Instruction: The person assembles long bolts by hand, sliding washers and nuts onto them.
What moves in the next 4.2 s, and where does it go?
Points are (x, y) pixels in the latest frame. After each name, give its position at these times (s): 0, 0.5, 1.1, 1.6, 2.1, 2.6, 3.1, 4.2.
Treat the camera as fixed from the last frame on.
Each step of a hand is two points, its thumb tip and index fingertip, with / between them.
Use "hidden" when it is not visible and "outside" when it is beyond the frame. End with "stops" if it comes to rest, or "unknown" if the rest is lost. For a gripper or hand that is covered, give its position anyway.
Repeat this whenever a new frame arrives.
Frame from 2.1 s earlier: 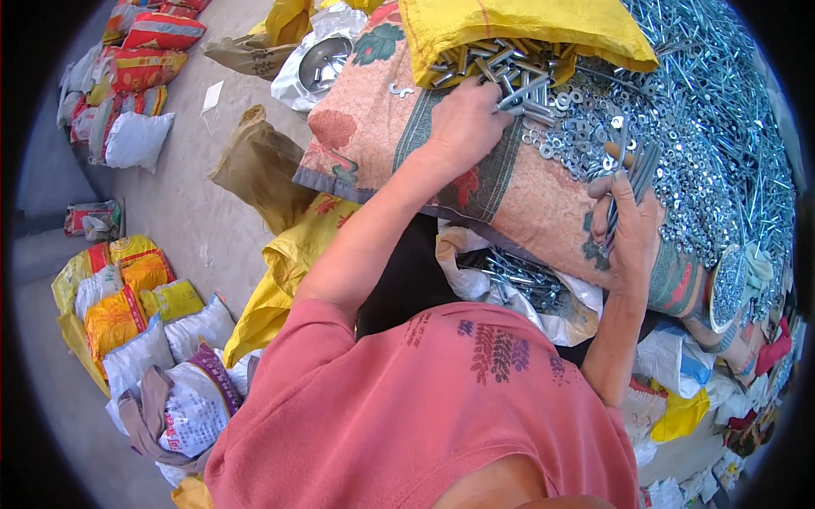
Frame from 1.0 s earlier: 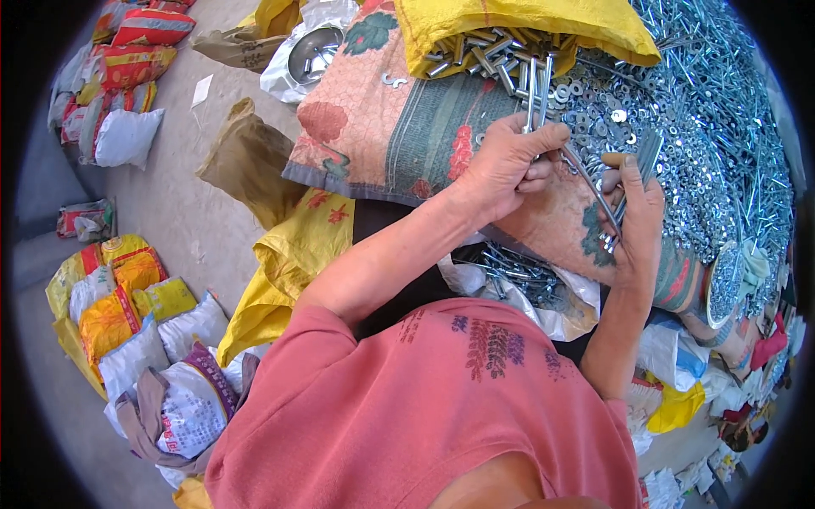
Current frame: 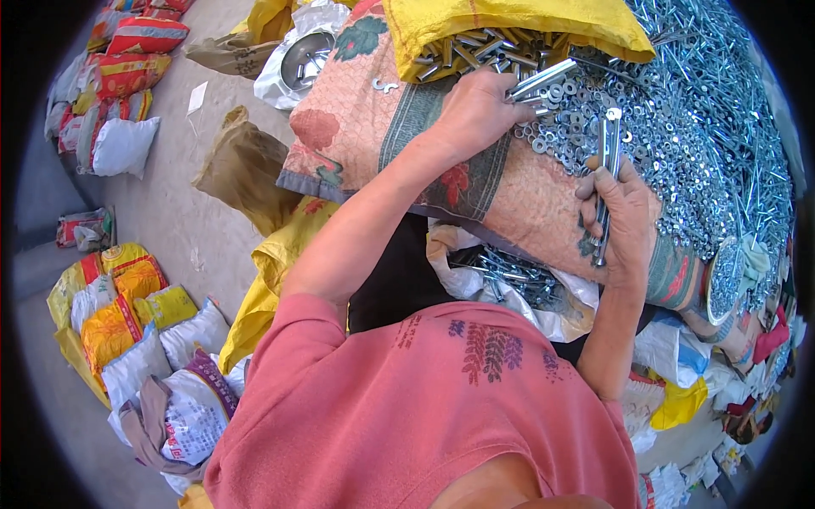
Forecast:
bunch of long bolts with sleeves: (530, 87) (514, 105) (546, 130) (553, 137) (535, 80) (521, 92) (511, 95) (512, 112)
bunch of bare long bolts: (606, 188) (590, 201) (599, 177) (627, 167) (632, 169) (590, 188) (574, 193) (618, 178)
left hand: (535, 114)/(514, 105) (545, 122)/(547, 113) (581, 154)/(569, 151) (577, 138)/(578, 151) (530, 111)/(513, 106) (548, 125)/(545, 119) (548, 128)/(541, 110) (539, 95)/(538, 108)
right hand: (599, 167)/(593, 162) (573, 191)/(572, 181) (588, 149)/(578, 156) (648, 148)/(623, 145) (639, 151)/(627, 143) (582, 172)/(578, 172) (561, 189)/(558, 189) (632, 156)/(617, 145)

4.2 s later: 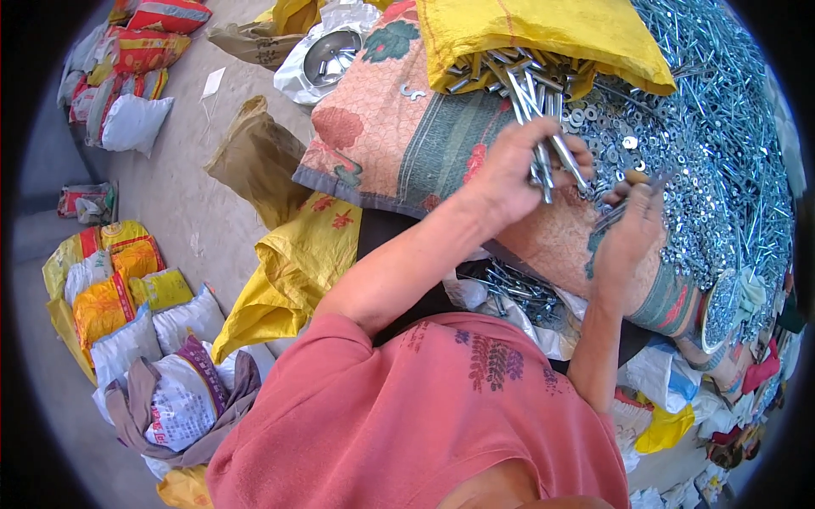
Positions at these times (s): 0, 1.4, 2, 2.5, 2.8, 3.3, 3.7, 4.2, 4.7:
bunch of long bolts with sleeves: (535, 132) (548, 134) (557, 125) (562, 134) (548, 79) (558, 82) (549, 129) (545, 130) (542, 133)
bunch of bare long bolts: (629, 206) (589, 211) (610, 170) (668, 201) (634, 201) (617, 196) (606, 209) (602, 226) (624, 206)
left hand: (563, 118)/(560, 131) (570, 137)/(574, 147) (584, 157)/(575, 156) (590, 164)/(587, 164) (540, 115)/(526, 105) (540, 120)/(530, 105) (557, 164)/(557, 163) (562, 166)/(562, 163) (570, 144)/(569, 151)
right hand: (645, 185)/(631, 174) (587, 201)/(577, 200) (597, 162)/(584, 168) (670, 189)/(655, 171) (629, 190)/(614, 181) (611, 195)/(610, 168) (598, 207)/(597, 177) (593, 225)/(584, 196) (621, 188)/(604, 170)

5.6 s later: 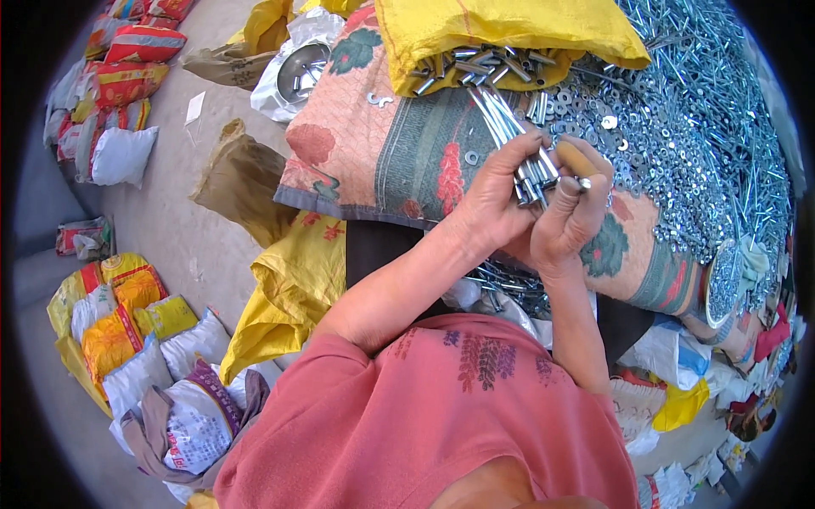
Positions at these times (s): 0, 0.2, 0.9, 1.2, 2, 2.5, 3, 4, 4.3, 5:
bunch of long bolts with sleeves: (514, 143) (497, 119) (513, 61) (553, 127) (547, 172) (595, 235) (593, 232) (550, 205) (551, 207) (556, 224)
bunch of bare long bolts: (576, 186) (623, 195) (600, 189) (583, 206) (590, 263) hidden hidden hidden hidden hidden
left hand: (533, 130)/(540, 139) (527, 110)/(529, 118) (534, 98)/(527, 93) (583, 153)/(578, 148) (574, 189)/(572, 192) (604, 235)/(604, 235) (585, 236)/(593, 232) (561, 233)/(570, 227) (560, 239)/(570, 232) (551, 265)/(559, 255)
right hand: (573, 178)/(570, 153) (611, 187)/(601, 157) (608, 200)/(604, 172) (590, 215)/(588, 181) (596, 257)/(593, 216) (641, 252)/(646, 232) (601, 314)/(605, 256) (634, 204)/(639, 194) (642, 193)/(647, 192) (616, 223)/(618, 200)

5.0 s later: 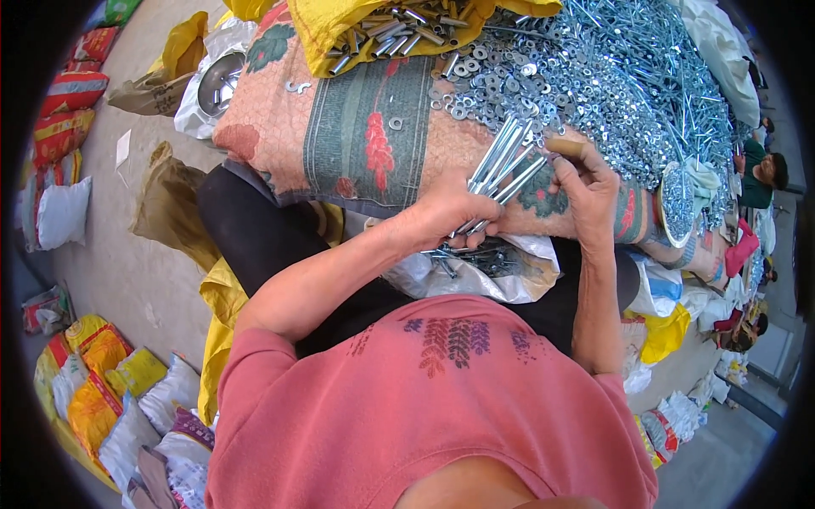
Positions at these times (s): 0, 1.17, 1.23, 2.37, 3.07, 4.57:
bunch of long bolts with sleeves: (494, 174) (478, 158) (479, 160) (487, 168) (487, 169) (458, 160)
long sleeved bolt: (509, 188) (508, 167) (509, 169) (513, 185) (512, 201) (523, 194)
left hand: (498, 214)/(504, 205) (492, 196)/(493, 192) (491, 196)/(491, 193) (494, 210)/(497, 207) (493, 217)/(497, 205) (483, 215)/(474, 195)
right hand: (554, 162)/(552, 141) (583, 136)/(585, 120) (581, 138)/(583, 125) (565, 158)/(564, 149) (552, 179)/(555, 165) (537, 172)/(527, 151)

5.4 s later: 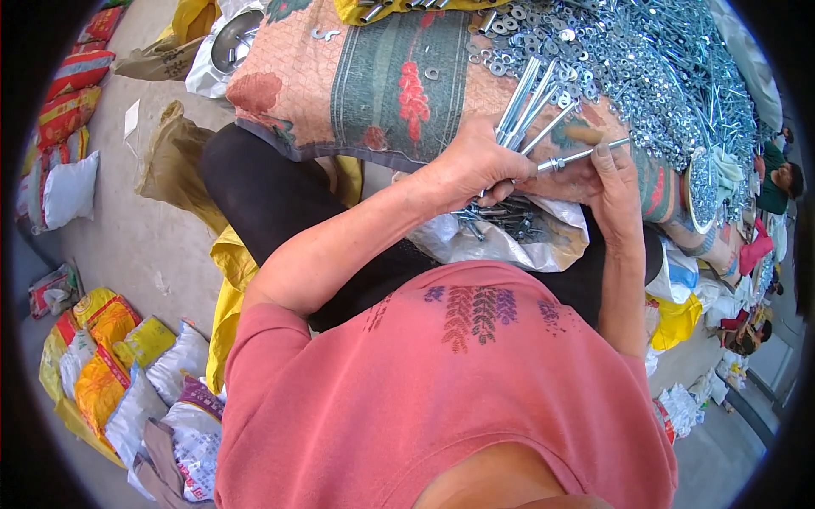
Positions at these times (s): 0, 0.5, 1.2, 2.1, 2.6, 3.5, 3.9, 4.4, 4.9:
bunch of long bolts with sleeves: (520, 121) (537, 126) (502, 99) (518, 119) (516, 123) (529, 130) (526, 125) (526, 127) (526, 134)
long sleeved bolt: (545, 132) (552, 143) (531, 106) (541, 138) (545, 143) (549, 163) (552, 158) (553, 161) (548, 165)
flat steel washer: hidden hidden hidden (607, 121) (576, 124) (535, 166) stops
left hand: (538, 170)/(531, 159) (540, 172)/(538, 157) (522, 139)/(521, 133) (529, 160)/(522, 157) (533, 162)/(526, 161) (536, 174)/(529, 174) (539, 171)/(532, 170) (537, 173)/(532, 170) (536, 178)/(532, 171)
right hand: (604, 150)/(572, 139) (560, 158)/(553, 167) (595, 118)/(597, 117) (612, 127)/(608, 125) (582, 132)/(581, 126) (593, 143)/(579, 144) (619, 129)/(626, 124) (597, 144)/(598, 136) (587, 158)/(586, 149)

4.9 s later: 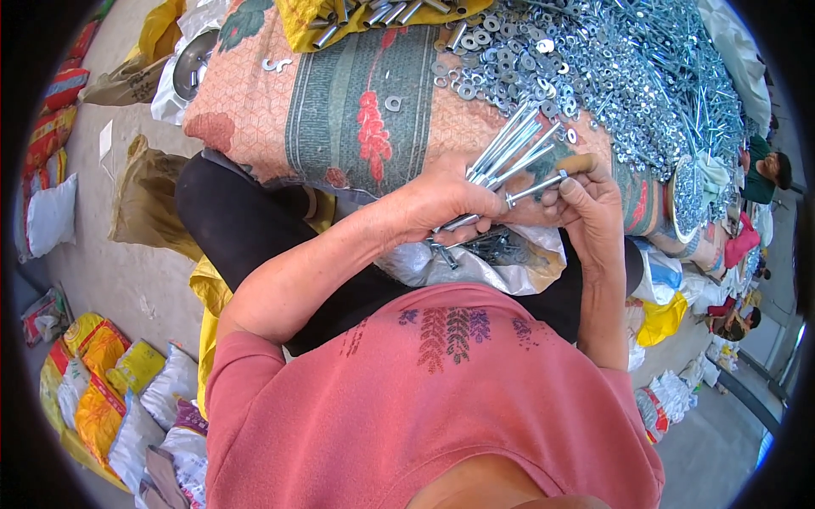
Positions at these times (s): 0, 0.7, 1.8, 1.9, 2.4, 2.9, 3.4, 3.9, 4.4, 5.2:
bunch of long bolts with sleeves: (498, 163) (502, 147) (501, 148) (499, 147) (497, 151) (503, 156) (511, 161) (493, 137) (496, 145) (500, 155)
long sleeved bolt: (522, 193) (577, 177) (558, 174) (560, 178) (561, 186) (559, 187) (558, 185) hidden hidden hidden
small steel nut: (562, 174) (559, 178) (550, 178) (550, 182) (550, 191) (548, 191) (543, 190) hidden hidden hidden
flat steel washer: (509, 200) (550, 180) (543, 181) (543, 184) (542, 192) (540, 194) (537, 192) hidden hidden hidden
left hand: (508, 211)/(505, 201) (519, 193)/(513, 191) (509, 200)/(503, 196) (509, 199)/(501, 193) (513, 198)/(504, 197) (512, 203)/(501, 209) (506, 199)/(498, 196) (510, 186)/(502, 182) (511, 195)/(498, 185) (513, 207)/(503, 197)
right hand: (565, 182)/(564, 172) (581, 177)/(576, 162) (587, 174)/(559, 152) (589, 172)/(564, 149) (582, 184)/(561, 163) (563, 172)/(553, 158) (545, 182)/(540, 192) (590, 166)/(595, 159) (577, 144)/(580, 129) (583, 153)/(585, 150)

